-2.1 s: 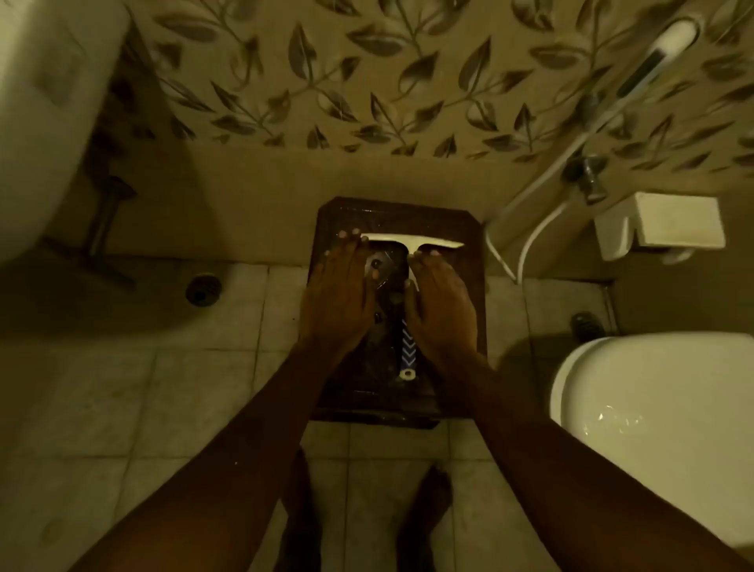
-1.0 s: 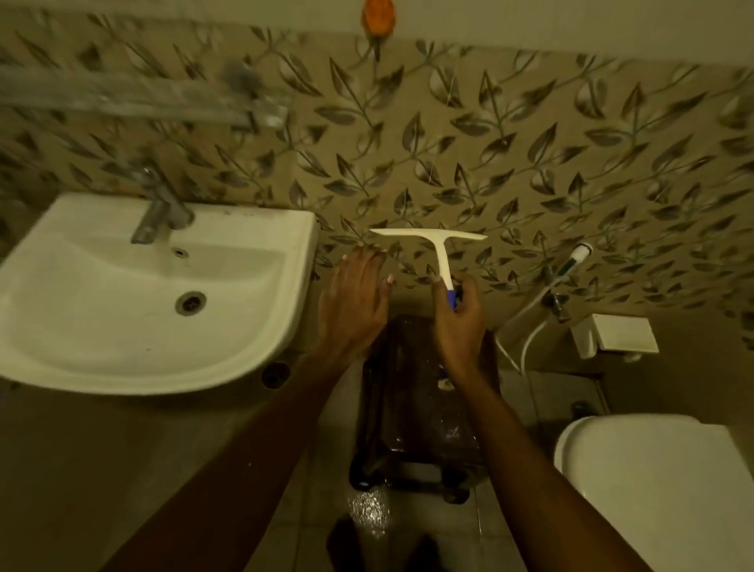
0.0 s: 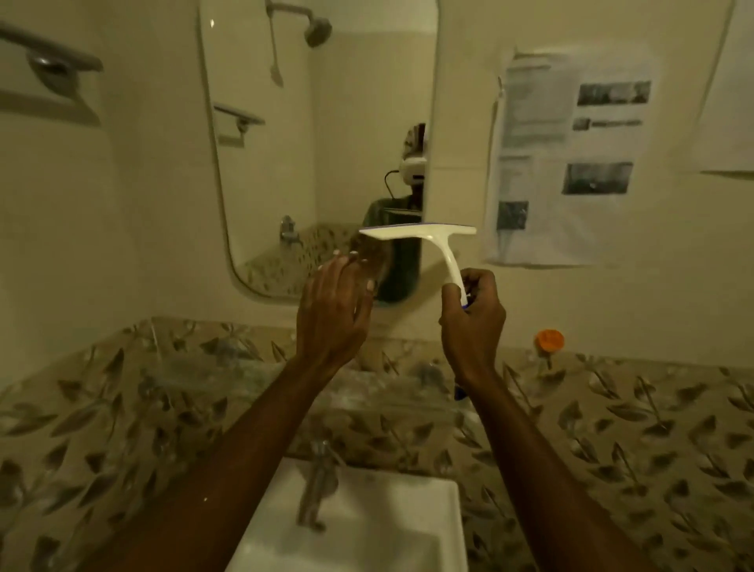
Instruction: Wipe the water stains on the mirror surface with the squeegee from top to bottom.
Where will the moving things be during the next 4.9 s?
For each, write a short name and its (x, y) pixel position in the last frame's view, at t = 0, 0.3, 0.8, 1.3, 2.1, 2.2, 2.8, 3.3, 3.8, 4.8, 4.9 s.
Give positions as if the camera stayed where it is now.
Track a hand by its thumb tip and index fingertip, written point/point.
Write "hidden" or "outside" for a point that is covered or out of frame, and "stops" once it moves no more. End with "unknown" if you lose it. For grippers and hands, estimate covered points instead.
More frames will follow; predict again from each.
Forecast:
white squeegee with blue handle: (456, 274) (421, 173) (418, 12) (408, 3) outside (416, 0) (406, 40) (397, 42) (408, 22) (409, 83) (409, 141)
left hand: (365, 285)/(360, 263) (314, 187)/(309, 169) (253, 101)/(232, 88) (216, 87)/(204, 88) (193, 83)/(215, 121) (195, 84)/(216, 123) (195, 87)/(219, 123) stops
right hand: (446, 285)/(452, 280) (413, 177)/(417, 172) (409, 1)/(419, 2) outside/(411, 2) outside outside (396, 22)/(399, 58) (392, 18)/(386, 69) outside/(402, 47) (404, 73)/(399, 110) (406, 140)/(397, 169)

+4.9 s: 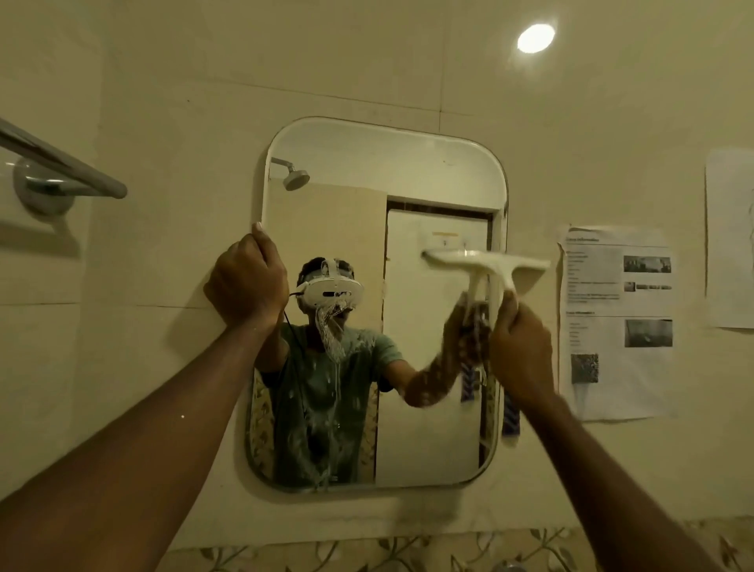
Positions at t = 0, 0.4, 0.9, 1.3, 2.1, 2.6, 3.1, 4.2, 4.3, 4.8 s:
white squeegee with blue handle: (509, 297) (518, 265) (509, 373) (510, 321) (506, 430) (512, 389) (523, 395) (503, 541) (501, 520) (500, 230)
left hand: (253, 227)/(263, 263) (253, 226)/(263, 262) (253, 227)/(263, 263) (251, 227)/(262, 263) (253, 264)/(253, 299) (249, 289)/(253, 325) (251, 289)/(251, 320) (252, 292)/(248, 327) (252, 292)/(247, 326) (234, 241)/(238, 269)
right hand: (505, 296)/(487, 323) (517, 252)/(500, 286) (507, 373)/(490, 401) (507, 322)/(490, 356) (505, 425)/(489, 466) (508, 385)/(493, 426) (520, 386)/(511, 433) (505, 532)/outside (499, 511)/(488, 567) (498, 207)/(486, 238)

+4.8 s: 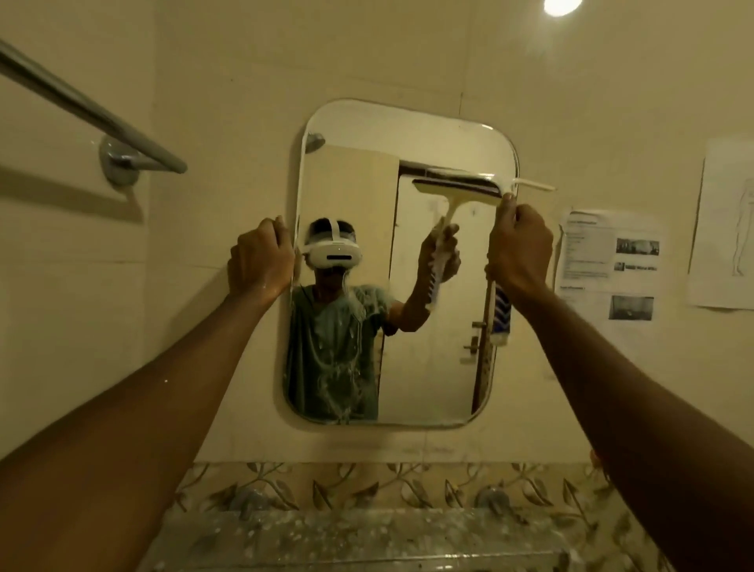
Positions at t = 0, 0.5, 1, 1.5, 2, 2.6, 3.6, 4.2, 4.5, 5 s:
white squeegee with blue handle: (508, 215) (484, 178) (484, 171) (462, 278) (479, 171) (479, 236) (476, 232) (478, 285) (462, 374) (472, 347)
left hand: (278, 215)/(278, 239) (294, 168)/(295, 189) (296, 165)/(295, 192) (296, 168)/(296, 196) (296, 170)/(297, 200) (296, 193)/(293, 224) (292, 209)/(292, 242) (294, 238)/(288, 264) (293, 239)/(288, 265) (290, 259)/(286, 283)
right hand: (508, 195)/(495, 221) (482, 157)/(466, 189) (484, 146)/(467, 186) (457, 273)/(445, 301) (477, 147)/(462, 184) (479, 228)/(464, 257) (474, 222)/(458, 251) (476, 278)/(460, 305) (460, 377)/(445, 403) (470, 346)/(456, 373)

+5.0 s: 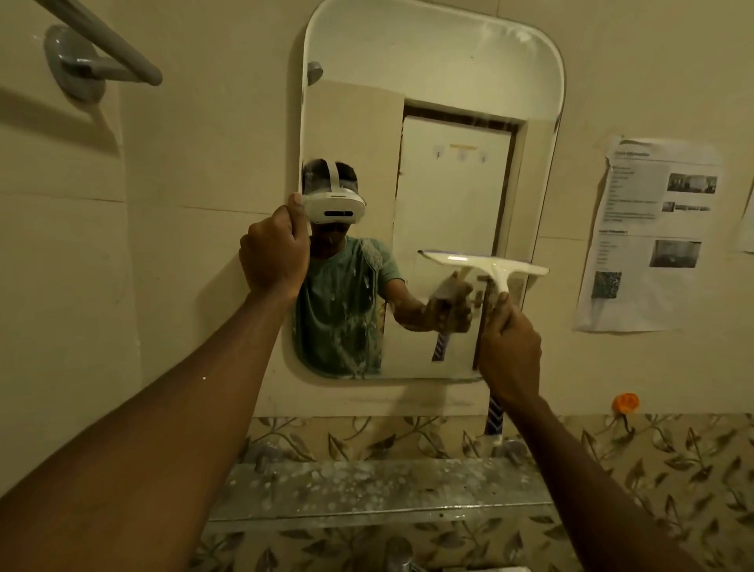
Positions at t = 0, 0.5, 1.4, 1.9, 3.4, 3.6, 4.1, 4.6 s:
white squeegee with blue handle: (503, 297) (501, 329) (487, 372) (475, 430) (448, 239) (473, 173) (468, 157) (477, 117)
left hand: (296, 196)/(291, 227) (292, 220)/(291, 251) (293, 232)/(290, 260) (294, 230)/(291, 258) (297, 59)/(299, 114) (299, 59)/(300, 107) (298, 64)/(301, 109) (296, 65)/(298, 107)
right hand: (501, 296)/(483, 325) (504, 324)/(483, 353) (487, 368)/(471, 404) (476, 424)/(462, 460) (441, 235)/(425, 260) (470, 161)/(448, 193) (465, 150)/(444, 183) (477, 93)/(453, 136)

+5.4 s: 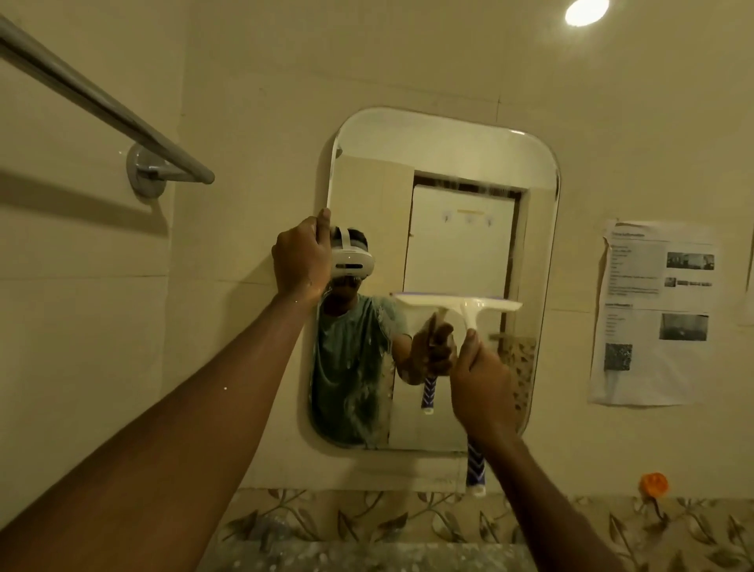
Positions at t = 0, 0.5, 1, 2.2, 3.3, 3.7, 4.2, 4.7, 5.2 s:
white squeegee with blue handle: (472, 337) (478, 336) (465, 425) (457, 490) (475, 321) (437, 175) (412, 272) (406, 250) (402, 228)
left hand: (324, 208)/(322, 236) (324, 233)/(318, 259) (322, 263)/(318, 288) (311, 326)/(308, 354) (323, 176)/(323, 210) (309, 156)/(327, 205) (301, 147)/(328, 211) (287, 157)/(332, 210) (289, 146)/(330, 208)
right hand: (471, 332)/(454, 364) (477, 325)/(461, 358) (464, 415)/(447, 450) (457, 485)/(443, 524) (474, 308)/(452, 336) (443, 138)/(421, 176) (406, 254)/(392, 277) (399, 245)/(387, 264) (401, 205)/(389, 229)

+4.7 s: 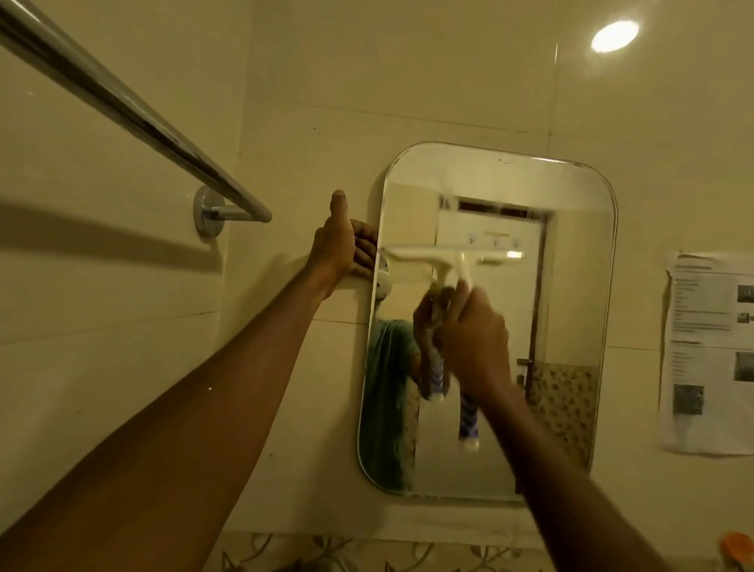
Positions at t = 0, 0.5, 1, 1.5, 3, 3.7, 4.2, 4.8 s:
white squeegee with blue handle: (464, 288) (460, 266) (445, 369) (433, 406) (466, 401) (429, 433) (426, 514) (441, 563)
left hand: (341, 194)/(382, 245) (344, 184)/(381, 243) (383, 225)/(381, 249) (375, 225)/(375, 253) (376, 248)/(376, 275) (372, 282)/(371, 301) stops
right hand: (457, 282)/(444, 302) (461, 242)/(446, 266) (440, 365)/(426, 380) (425, 412)/(416, 421) (465, 386)/(446, 418) (428, 423)/(412, 446) (422, 507)/(411, 533) (440, 555)/outside

